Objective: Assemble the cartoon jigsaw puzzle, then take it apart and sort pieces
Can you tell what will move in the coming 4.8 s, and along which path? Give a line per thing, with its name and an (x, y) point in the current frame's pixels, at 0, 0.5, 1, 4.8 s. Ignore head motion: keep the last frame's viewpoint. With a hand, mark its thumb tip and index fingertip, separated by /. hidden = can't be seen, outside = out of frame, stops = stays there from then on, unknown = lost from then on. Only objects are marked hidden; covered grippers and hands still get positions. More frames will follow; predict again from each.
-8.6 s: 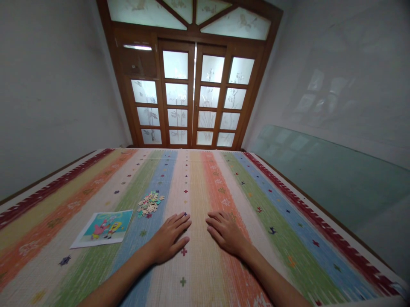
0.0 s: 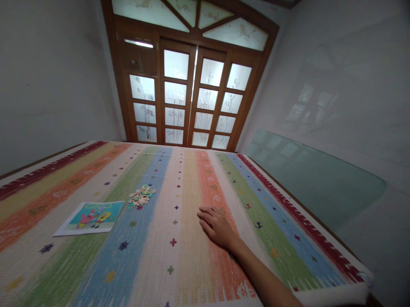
right hand: (202, 221)/(196, 217) (202, 221)/(196, 217) (202, 221)/(196, 217) (213, 197)/(206, 190)

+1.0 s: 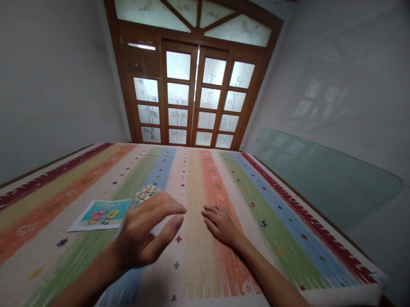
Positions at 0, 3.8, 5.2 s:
left hand: (181, 217)/(187, 215) (187, 227)/(192, 215) (187, 228)/(192, 214)
right hand: (206, 219)/(200, 214) (217, 195)/(210, 187) (196, 226)/(192, 211)

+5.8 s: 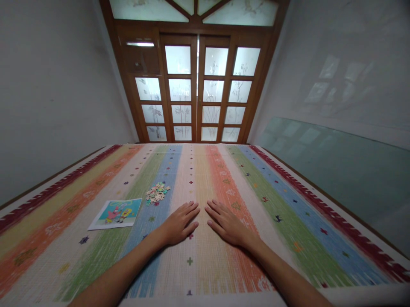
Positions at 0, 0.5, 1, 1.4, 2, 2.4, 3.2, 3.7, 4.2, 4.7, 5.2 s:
pile of jigsaw pieces: (157, 193) (157, 193) (157, 193) (157, 193) (160, 192) (160, 190) (164, 191) (181, 200) (205, 223) (200, 224) (195, 225)
left hand: (197, 225)/(202, 210) (195, 225)/(200, 209) (195, 225)/(199, 210) (186, 210)/(190, 200) (166, 194)/(161, 184) (167, 191)/(160, 184) (171, 189)/(167, 183) (190, 199)/(187, 190) (213, 229)/(214, 210) (195, 208)/(201, 202) (185, 218)/(192, 214)

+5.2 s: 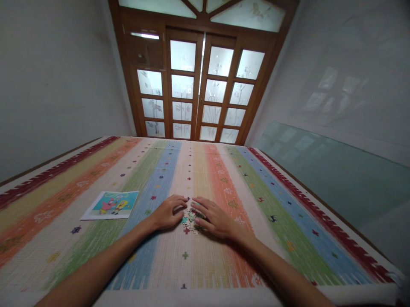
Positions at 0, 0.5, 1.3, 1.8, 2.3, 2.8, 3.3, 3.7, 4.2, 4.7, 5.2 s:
pale yellow jigsaw piece: hidden hidden (188, 207) (166, 191) stops
turquoise jigsaw piece: hidden hidden hidden hidden hidden hidden (191, 216) (176, 198) (173, 198) (173, 190) (171, 189)
left hand: (182, 213)/(189, 210) (184, 215)/(188, 215) (183, 205)/(185, 209) (164, 191)/(164, 193) (167, 192)/(165, 193) (165, 193)/(169, 191) (189, 217)/(192, 216) (173, 197)/(172, 200) (175, 203)/(174, 204) (175, 204)/(177, 197) (186, 223)/(186, 221)
right hand: (195, 222)/(190, 207) (199, 229)/(194, 221) (194, 236)/(188, 224) (196, 231)/(190, 223) (197, 230)/(192, 224) (194, 235)/(189, 223) (203, 215)/(200, 215) (203, 215)/(201, 219) (202, 217)/(201, 220) (202, 217)/(200, 220) (191, 244)/(184, 231)

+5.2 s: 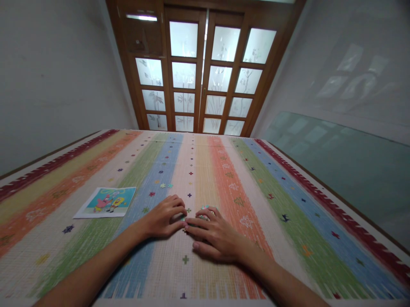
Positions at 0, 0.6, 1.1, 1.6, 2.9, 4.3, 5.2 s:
turquoise jigsaw piece: (183, 218) (182, 205) (175, 187) hidden hidden (174, 185) (174, 185)
small pale jigsaw piece: hidden hidden hidden hidden hidden (187, 222) (181, 199)
left hand: (186, 222)/(187, 220) (183, 209)/(177, 214) (179, 202)/(177, 192) (177, 201)/(176, 188) (182, 209)/(185, 206) (187, 225)/(189, 226) (182, 204)/(180, 204)
right hand: (192, 247)/(183, 231) (193, 243)/(187, 233) (193, 243)/(187, 234) (193, 244)/(187, 233) (197, 234)/(196, 232) (194, 239)/(190, 226) (196, 232)/(194, 228)

